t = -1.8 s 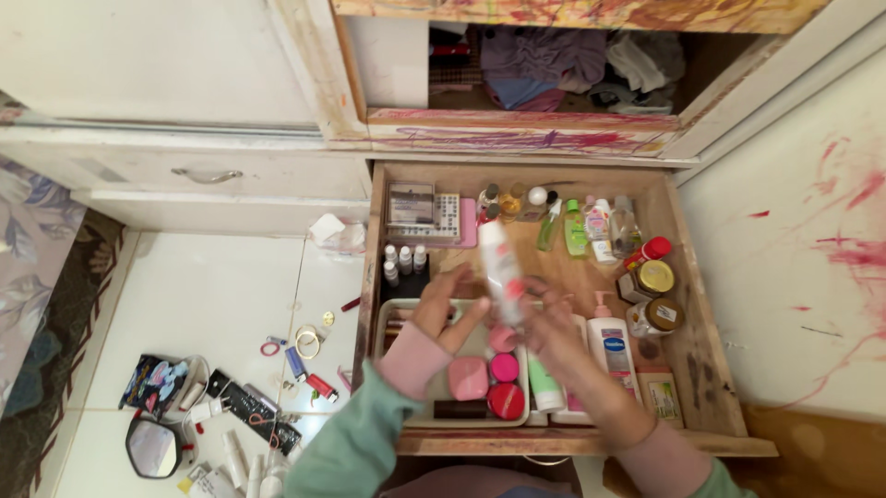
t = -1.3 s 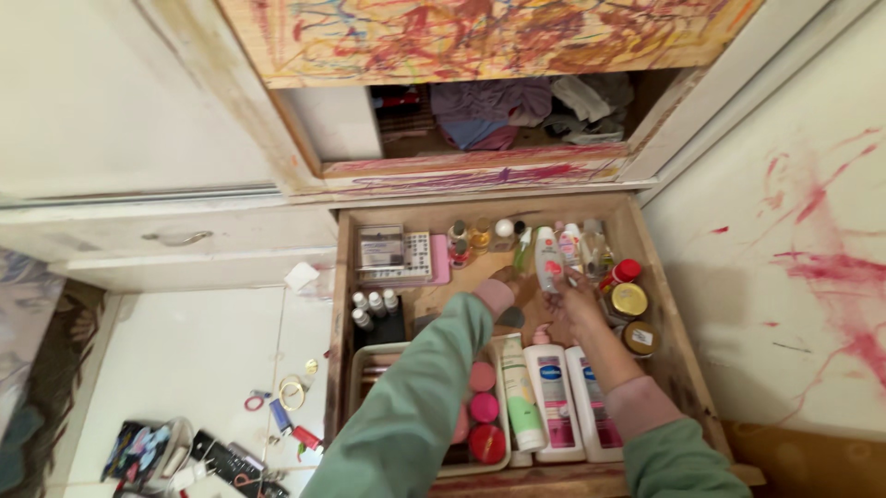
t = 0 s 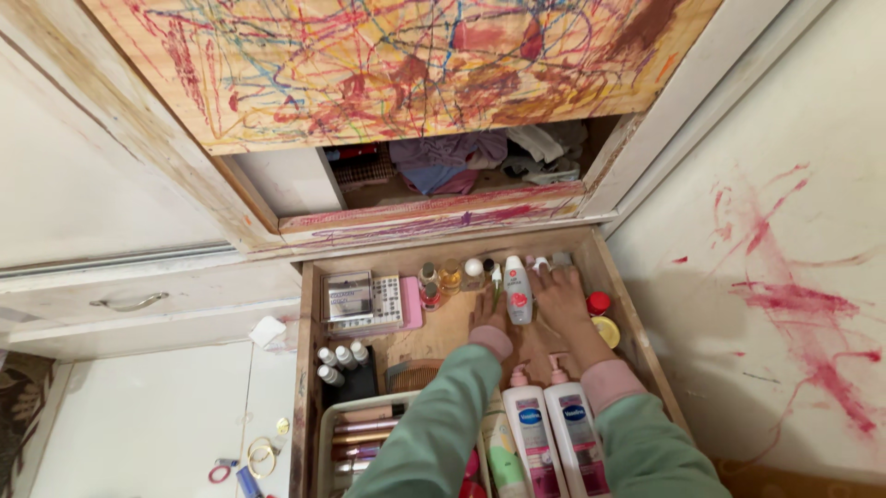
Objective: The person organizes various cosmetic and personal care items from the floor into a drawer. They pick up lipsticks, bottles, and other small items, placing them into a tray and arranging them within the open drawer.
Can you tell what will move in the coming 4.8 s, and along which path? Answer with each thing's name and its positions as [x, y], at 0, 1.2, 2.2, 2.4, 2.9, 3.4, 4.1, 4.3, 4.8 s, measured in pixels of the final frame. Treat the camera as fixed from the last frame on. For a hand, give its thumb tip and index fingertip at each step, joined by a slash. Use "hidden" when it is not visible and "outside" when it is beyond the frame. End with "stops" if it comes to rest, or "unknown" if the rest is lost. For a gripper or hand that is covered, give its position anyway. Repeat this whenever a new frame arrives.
white baby lotion bottle: [518, 290] [536, 271] [540, 287] stops
small clear bottle with pink label: [540, 267] [512, 278] stops
left hand: [518, 327]/[503, 289] [534, 313]/[492, 264] [511, 343]/[503, 311] [519, 339]/[501, 292] [518, 340]/[491, 289] [528, 344]/[498, 290] [515, 353]/[492, 323] [494, 368]/[487, 346] [295, 467]/[297, 404]
right hand: [542, 291]/[533, 266] [527, 303]/[523, 278] [521, 367]/[518, 320] [527, 366]/[519, 315] [530, 357]/[534, 328] [547, 339]/[552, 328] [550, 336]/[555, 318] [550, 328]/[558, 317] [506, 358]/[507, 326]

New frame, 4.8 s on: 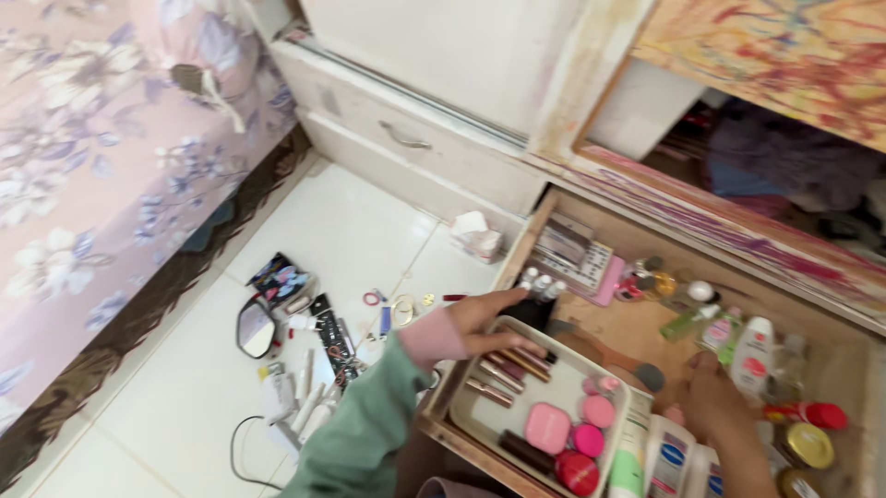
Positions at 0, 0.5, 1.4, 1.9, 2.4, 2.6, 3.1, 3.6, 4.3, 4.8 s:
small white spray bottle: hidden [296, 305] [296, 305] [311, 317] [390, 310] [475, 323] [543, 301] [537, 297] [548, 291] [548, 291]
left hand: [514, 345]/[522, 299] [350, 346]/[341, 333] [329, 336]/[306, 330] [329, 340]/[322, 330] [397, 324]/[391, 309] [461, 343]/[459, 320] [487, 373]/[485, 334] [485, 422]/[486, 394] [317, 401]/[319, 385] [322, 403]/[313, 392]
right hand: [679, 390]/[699, 364] [494, 350]/[495, 342] [433, 387]/[420, 366] [433, 387]/[418, 366] [440, 370]/[435, 350] [487, 338]/[496, 302] [548, 303]/[554, 291] [534, 306]/[539, 288] [456, 335]/[448, 320] [453, 347]/[442, 329]

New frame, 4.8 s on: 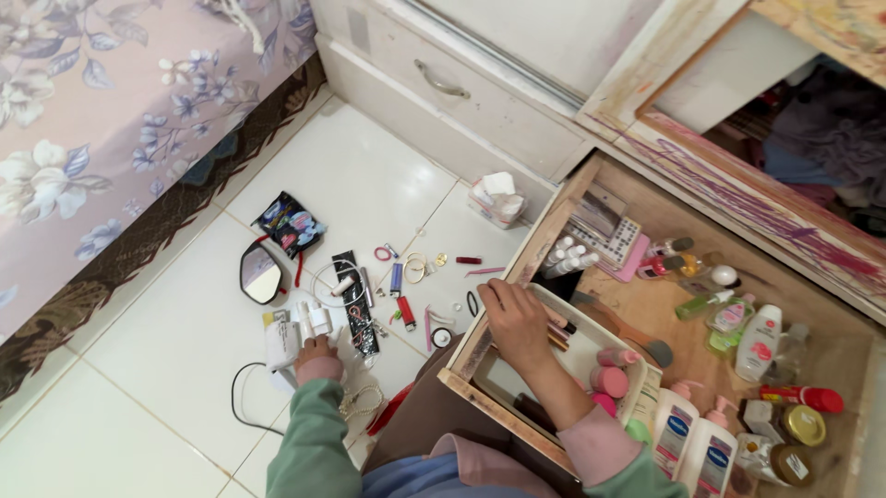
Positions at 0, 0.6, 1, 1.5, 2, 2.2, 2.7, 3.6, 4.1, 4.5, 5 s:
small white spray bottle: hidden [514, 278] [555, 295] [614, 273] [585, 265] [580, 267] [583, 268] [588, 270] [588, 270] hidden hidden
small white spray bottle: [305, 322] [305, 322] [305, 322] [305, 322] [305, 322] [305, 322] [305, 322] [314, 313] [437, 285] [549, 316] [559, 268]
left hand: [336, 347]/[327, 336] [501, 275]/[518, 261] [556, 311]/[550, 286] [542, 291]/[534, 260] [542, 294]/[538, 267] [541, 294]/[537, 267] [465, 295]/[466, 280] [329, 325]/[316, 328] [431, 311]/[442, 296] [533, 348]/[537, 316] [547, 385]/[540, 347]
right hand: [493, 304]/[483, 285] [540, 297]/[528, 280] [581, 289]/[579, 273] [626, 271]/[637, 260] [582, 261]/[600, 256] [578, 265]/[595, 258] [545, 293]/[557, 263] [468, 343]/[461, 326] [478, 319]/[475, 288] [567, 293]/[568, 269] [559, 270]/[567, 259]

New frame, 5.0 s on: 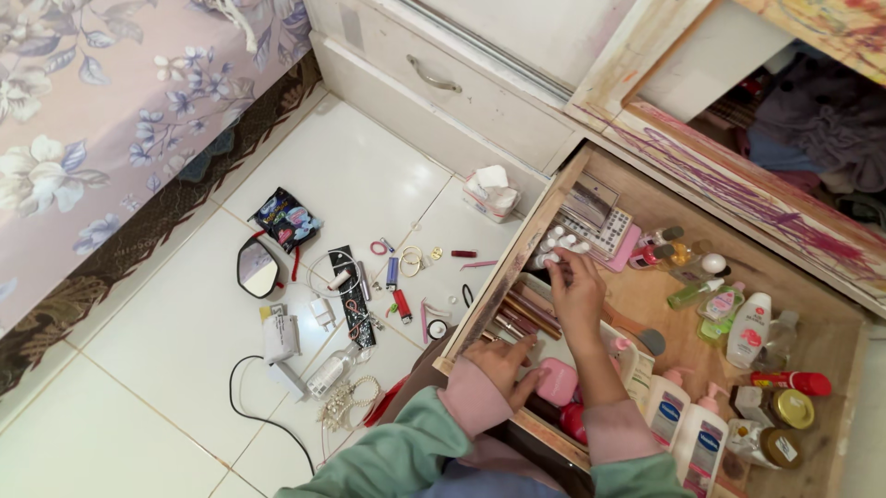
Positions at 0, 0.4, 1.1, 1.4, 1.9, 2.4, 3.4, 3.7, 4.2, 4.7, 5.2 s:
brown bottle with white cap: [436, 329] [436, 329] [436, 329] [436, 329] [405, 292] [557, 304] [672, 278] [664, 277] stops
left hand: [540, 374]/[532, 338] [534, 378]/[530, 339] [371, 310]/[363, 292] [424, 340]/[433, 319] [418, 302]/[404, 275] [538, 312]/[550, 260] [590, 369]/[610, 313] [583, 262]/[597, 225] [373, 140]/[366, 138] [282, 228]/[292, 216] [383, 280]/[380, 275]
right hand: [549, 263]/[557, 251] [539, 263]/[546, 249] [499, 299]/[484, 287] [504, 302]/[484, 284] [500, 299]/[485, 277] [545, 316]/[557, 277] [678, 285]/[700, 269] [651, 280]/[668, 273] [429, 404]/[425, 398] [405, 428]/[399, 419] [425, 458]/[412, 447]

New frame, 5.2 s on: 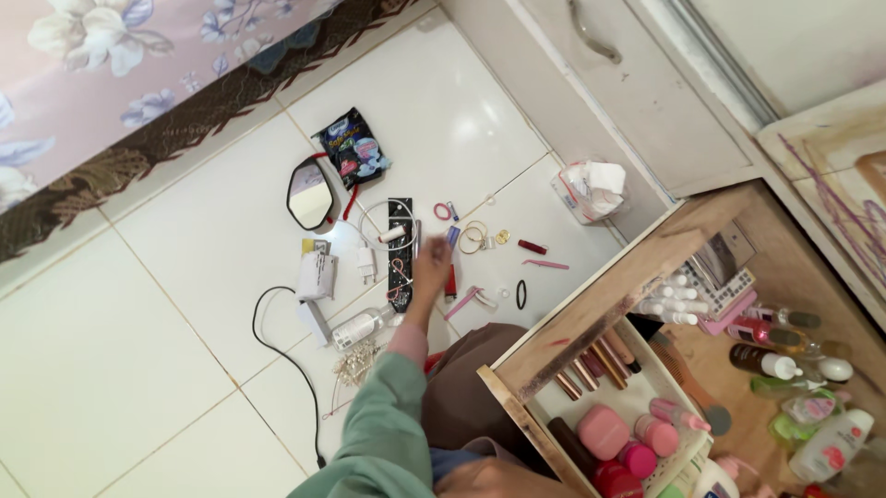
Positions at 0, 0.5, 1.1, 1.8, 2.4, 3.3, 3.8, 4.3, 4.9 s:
pink eyebrow razor: [545, 264] [545, 264] [545, 264] [705, 294] [777, 397] [726, 379] [731, 382] [751, 383] [647, 382]
pink folding eyebrow razor: [461, 303] [474, 292] hidden hidden [711, 362] [707, 374] [712, 384] [737, 391] [635, 380]
left hand: [447, 245]/[444, 238] [466, 301]/[477, 292] [516, 281]/[525, 271] [617, 289]/[675, 266] [743, 349]/[761, 341] [744, 335]/[745, 329] [758, 348]/[759, 340] [755, 377]/[757, 370] [755, 318]/[750, 267]
right hand: outside [470, 453]/[465, 436] [479, 425]/[478, 412] [639, 422]/[648, 415] [778, 411]/[766, 390] [740, 394]/[721, 378] [732, 392]/[714, 374] [759, 396]/[754, 379] [650, 403]/[648, 398]

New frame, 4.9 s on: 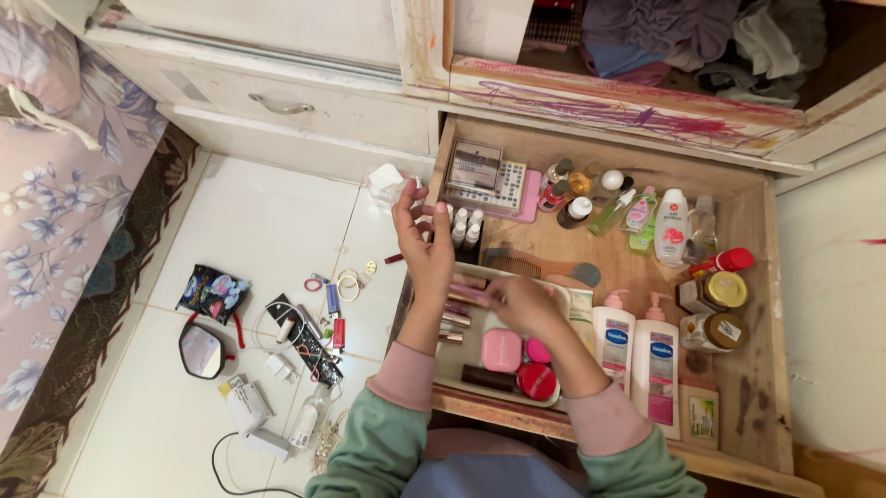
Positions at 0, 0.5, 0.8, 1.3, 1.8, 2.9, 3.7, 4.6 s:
pink eyebrow razor: [471, 293] [475, 377] [485, 296] [504, 276] [498, 265] [468, 280] [476, 277] [476, 277]
pink folding eyebrow razor: [471, 297] [480, 298] [485, 298] [505, 279] [496, 268] [468, 283] [477, 280] [477, 280]
left hand: [442, 208]/[416, 183] [445, 212]/[415, 186] [482, 234]/[483, 216] [489, 277]/[495, 271] [459, 308]/[473, 287] [460, 318]/[472, 307] [449, 302]/[461, 285] [310, 373]/[310, 360]
right hand: [486, 304]/[487, 302] [465, 372]/[462, 367] [495, 303]/[497, 300] [505, 284]/[503, 273] [510, 280]/[516, 273] [497, 284]/[495, 286] [515, 284]/[495, 277] [464, 331]/[448, 305]

